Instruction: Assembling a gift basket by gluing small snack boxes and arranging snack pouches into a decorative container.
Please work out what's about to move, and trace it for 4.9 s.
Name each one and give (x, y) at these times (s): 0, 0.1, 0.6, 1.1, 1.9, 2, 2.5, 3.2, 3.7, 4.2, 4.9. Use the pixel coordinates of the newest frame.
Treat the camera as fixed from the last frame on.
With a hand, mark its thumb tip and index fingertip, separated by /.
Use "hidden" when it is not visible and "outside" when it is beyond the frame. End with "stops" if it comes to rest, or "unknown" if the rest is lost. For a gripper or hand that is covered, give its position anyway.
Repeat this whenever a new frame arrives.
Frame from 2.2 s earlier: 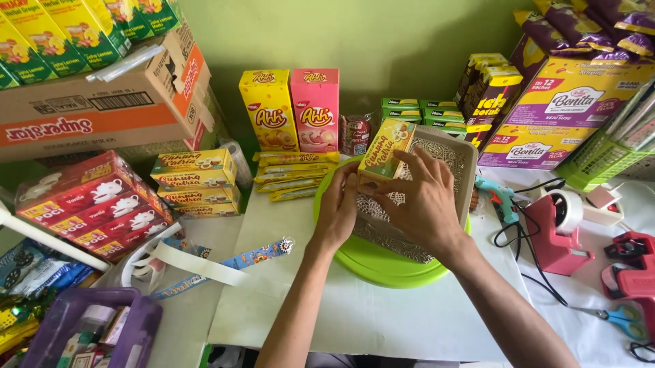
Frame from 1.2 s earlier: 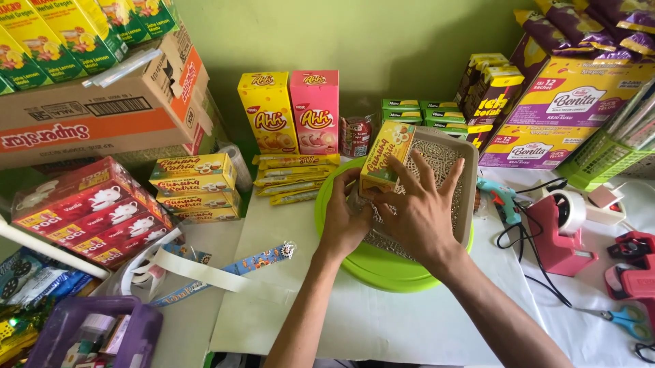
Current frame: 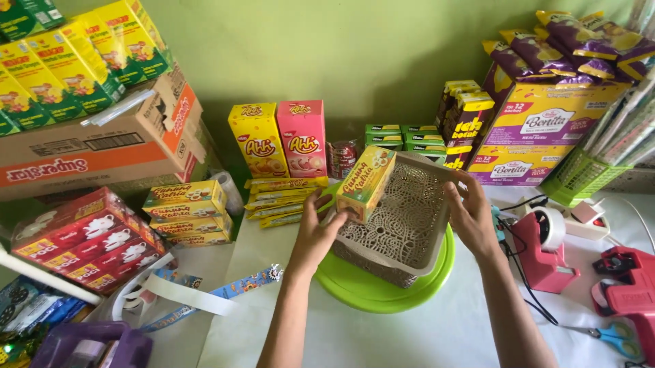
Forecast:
yellow Gunung Satria tea box: (366, 180) (368, 178) (388, 173) (388, 173) (388, 173) (388, 173) (388, 173) (388, 166) (381, 168) (390, 170) (390, 170)
left hand: (351, 213)/(322, 187) (346, 207)/(316, 190) (329, 222)/(311, 207) (325, 199)/(307, 186) (314, 231)/(313, 201) (313, 239)/(311, 205) (311, 224)/(304, 193) (370, 162)/(339, 151) (358, 157)/(342, 150) (330, 199)/(331, 155) (334, 213)/(340, 182)
right hand: (446, 181)/(447, 168) (450, 183)/(452, 171) (481, 184)/(478, 174) (498, 218)/(483, 203) (498, 272)/(467, 248) (502, 275)/(469, 252) (500, 233)/(493, 214) (406, 175)/(414, 146) (405, 166)/(405, 149) (430, 172)/(442, 145) (429, 166)/(437, 154)

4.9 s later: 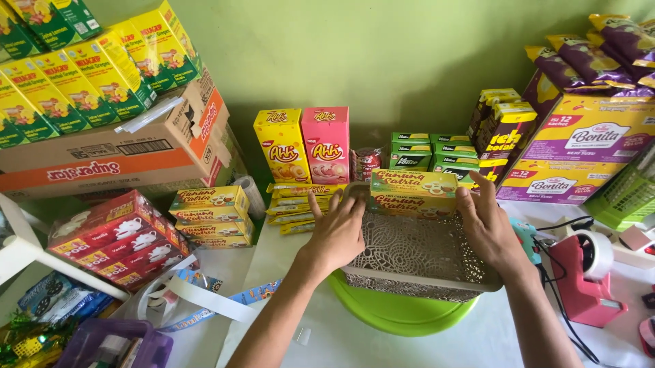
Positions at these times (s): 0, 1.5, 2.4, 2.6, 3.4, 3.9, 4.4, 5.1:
left hand: (355, 229)/(362, 196) (375, 226)/(367, 195) (308, 204)/(270, 184) (350, 254)/(336, 209) (314, 230)/(308, 211) (296, 272)/(295, 259) (293, 251)/(283, 236) (74, 303)/(75, 302)
right hand: (460, 188)/(469, 173) (462, 191)/(470, 172) (526, 207)/(537, 172) (515, 234)/(507, 183) (383, 290)/(408, 273) outside (295, 306)/(295, 294) (175, 281)/(183, 255)

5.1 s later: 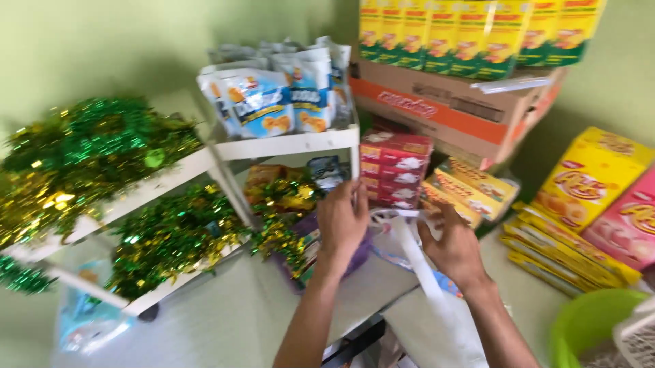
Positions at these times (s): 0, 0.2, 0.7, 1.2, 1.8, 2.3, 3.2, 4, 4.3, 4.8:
blue and white Duosus snack pouch: (307, 92) (307, 92) (307, 92) (307, 92) (307, 92) (307, 92) (317, 80) (322, 139) (338, 181) (341, 183)
left hand: (367, 191)/(363, 190) (333, 202)/(312, 183) (337, 213)/(332, 201) (335, 160)/(327, 141) (343, 160)/(323, 123) (340, 147)/(336, 100) (299, 143)/(267, 116) (296, 105)/(307, 130) (314, 135)/(320, 171) (318, 141)/(325, 161)
right hand: (418, 224)/(431, 209) (362, 211)/(369, 172) (370, 229)/(377, 207) (376, 212)/(382, 193) (369, 184)/(397, 140) (350, 177)/(359, 127) (339, 83)/(338, 84) (336, 104)/(331, 115) (346, 149)/(340, 164) (350, 163)/(348, 177)

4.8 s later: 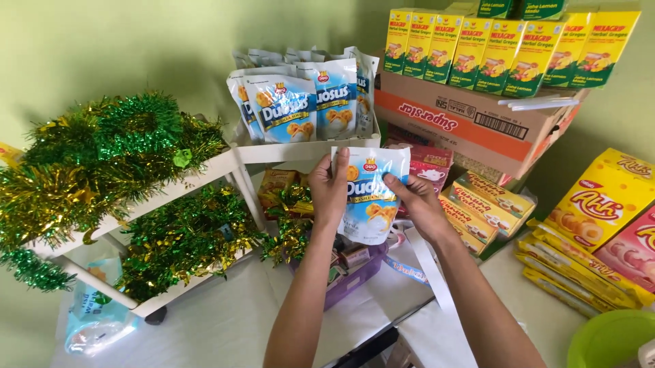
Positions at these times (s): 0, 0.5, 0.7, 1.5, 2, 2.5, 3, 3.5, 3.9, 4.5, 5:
blue and white Duosus snack pouch: (368, 193) (408, 176) (417, 172) (460, 166) (484, 185) (542, 268) (480, 232) (463, 230) (449, 228) stops
blue and white Duosus snack pouch: (283, 108) (283, 108) (283, 108) (321, 119) (361, 169) (496, 250) (464, 189) (505, 223) (618, 286) outside outside
left hand: (346, 150)/(351, 170) (307, 90)/(309, 57) (284, 86)/(291, 86) (315, 39)/(311, 44) (385, 112)/(373, 112) (537, 215)/(525, 210) (484, 153)/(474, 150) (547, 188)/(529, 183) outside outside outside
right hand: (382, 174)/(377, 187) (427, 163)/(421, 162) (439, 159)/(433, 156) (488, 152)/(474, 147) (508, 173)/(514, 171) (558, 261)/(572, 255) (504, 236)/(511, 234) (497, 241)/(513, 235) (626, 273)/(626, 269) outside outside

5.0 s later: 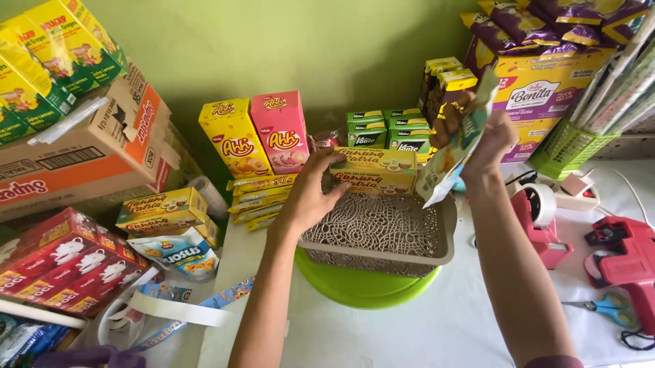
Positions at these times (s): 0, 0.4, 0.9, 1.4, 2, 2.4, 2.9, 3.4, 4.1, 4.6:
blue and white Duosus snack pouch: (461, 141) (436, 151) (455, 138) (438, 165) (392, 167) (376, 167) (368, 165) (369, 166) (375, 146) (354, 139)
left hand: (349, 186)/(344, 155) (347, 186)/(343, 155) (345, 188)/(340, 158) (348, 194)/(344, 158) (358, 163)/(357, 170) (338, 161)/(333, 173) (327, 151)/(325, 165) (327, 153)/(327, 165) (365, 198)/(354, 153) (349, 194)/(341, 161)
right hand: (487, 119)/(464, 102) (454, 130)/(441, 111) (481, 125)/(484, 110) (467, 151)/(473, 135) (414, 160)/(415, 149) (384, 173)/(380, 186) (384, 175)/(382, 192) (382, 176)/(381, 191) (384, 148)/(381, 166) (381, 153)/(377, 148)

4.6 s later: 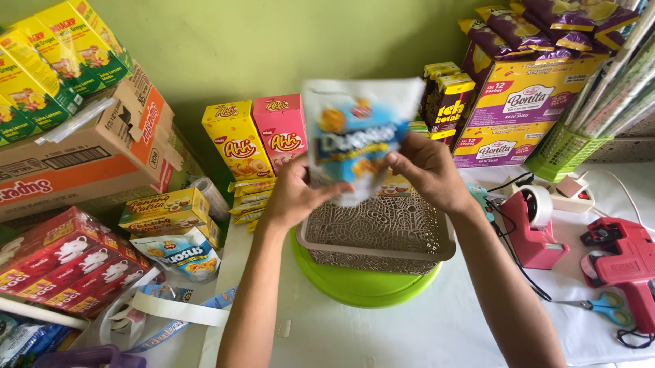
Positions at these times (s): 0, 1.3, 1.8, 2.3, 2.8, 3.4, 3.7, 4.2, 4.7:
blue and white Duosus snack pouch: (358, 139) (299, 129) (303, 133) (310, 142) (304, 150) (303, 151) (303, 148) (292, 106) (394, 132)
left hand: (353, 193)/(345, 161) (323, 167)/(293, 146) (325, 174)/(301, 150) (330, 189)/(312, 159) (329, 194)/(313, 170) (329, 196)/(313, 178) (330, 195)/(313, 175) (331, 174)/(308, 138) (358, 185)/(355, 158)
right hand: (385, 153)/(381, 148) (414, 152)/(406, 143) (414, 153)/(407, 147) (422, 156)/(413, 151) (424, 169)/(415, 163) (427, 171)/(419, 164) (428, 172)/(420, 165) (432, 159)/(426, 142) (393, 171)/(396, 172)

